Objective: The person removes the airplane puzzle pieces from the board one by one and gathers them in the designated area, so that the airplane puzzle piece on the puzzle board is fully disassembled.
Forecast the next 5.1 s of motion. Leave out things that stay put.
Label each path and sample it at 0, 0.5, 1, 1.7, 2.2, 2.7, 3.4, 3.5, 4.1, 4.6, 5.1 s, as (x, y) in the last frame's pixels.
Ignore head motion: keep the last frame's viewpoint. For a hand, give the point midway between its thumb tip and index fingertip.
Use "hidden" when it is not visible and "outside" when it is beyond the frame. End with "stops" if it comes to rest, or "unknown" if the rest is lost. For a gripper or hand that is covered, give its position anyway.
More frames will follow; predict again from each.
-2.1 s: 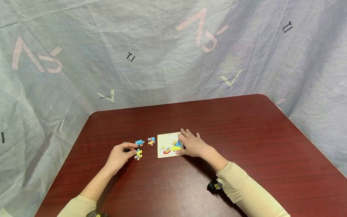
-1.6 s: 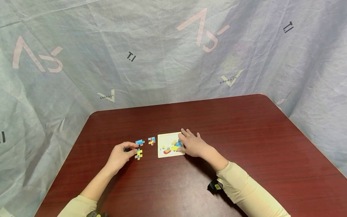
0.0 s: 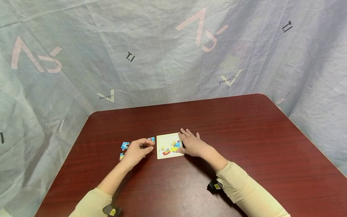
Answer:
left hand: (155, 147) (159, 146) (163, 145) (167, 145) (171, 145) (172, 145) (174, 144) stops

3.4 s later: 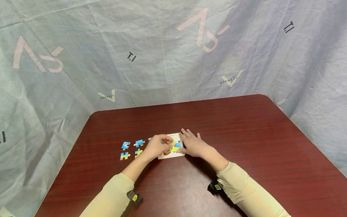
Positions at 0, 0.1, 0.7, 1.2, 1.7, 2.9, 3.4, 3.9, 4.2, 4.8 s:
blue and yellow puzzle piece: (178, 145) (178, 145) (178, 145) (178, 145) (178, 144) (177, 144) (175, 143) (171, 144) (168, 145) (163, 146)
left hand: (175, 144) (175, 144) (177, 144) (176, 144) (177, 143) (177, 141) (175, 141) (171, 141) (169, 142) (164, 143)

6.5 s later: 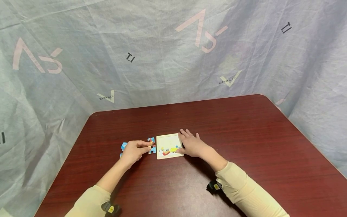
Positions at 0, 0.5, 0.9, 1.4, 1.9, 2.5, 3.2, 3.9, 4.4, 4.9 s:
left hand: (153, 147) (152, 147) (151, 147) (152, 147) (157, 148) (164, 150) stops

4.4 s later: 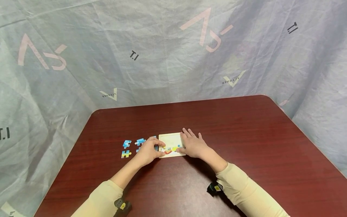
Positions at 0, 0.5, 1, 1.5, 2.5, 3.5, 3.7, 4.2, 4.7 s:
white, red and yellow corner puzzle piece: (165, 150) (164, 150) (164, 150) (165, 150) (165, 150) (158, 151) (156, 152) (153, 153) (149, 154)
left hand: (168, 150) (167, 150) (167, 150) (167, 149) (167, 147) (161, 148) (159, 148) (156, 149) (151, 150)

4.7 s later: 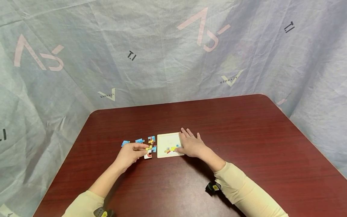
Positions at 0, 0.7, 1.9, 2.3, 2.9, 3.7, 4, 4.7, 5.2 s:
white, red and yellow corner puzzle piece: (147, 154) (141, 156) (131, 158) (128, 160) (123, 162) (121, 164) stops
left hand: (150, 150) (143, 152) (134, 154) (131, 156) (127, 157) (124, 159) (124, 159) (131, 156) (139, 155)

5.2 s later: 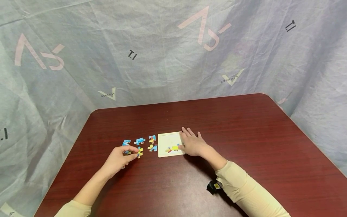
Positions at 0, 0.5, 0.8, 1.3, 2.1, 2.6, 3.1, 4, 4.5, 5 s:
left hand: (140, 154) (148, 153) (151, 152) (158, 151) (164, 151) (167, 149) (170, 149) stops

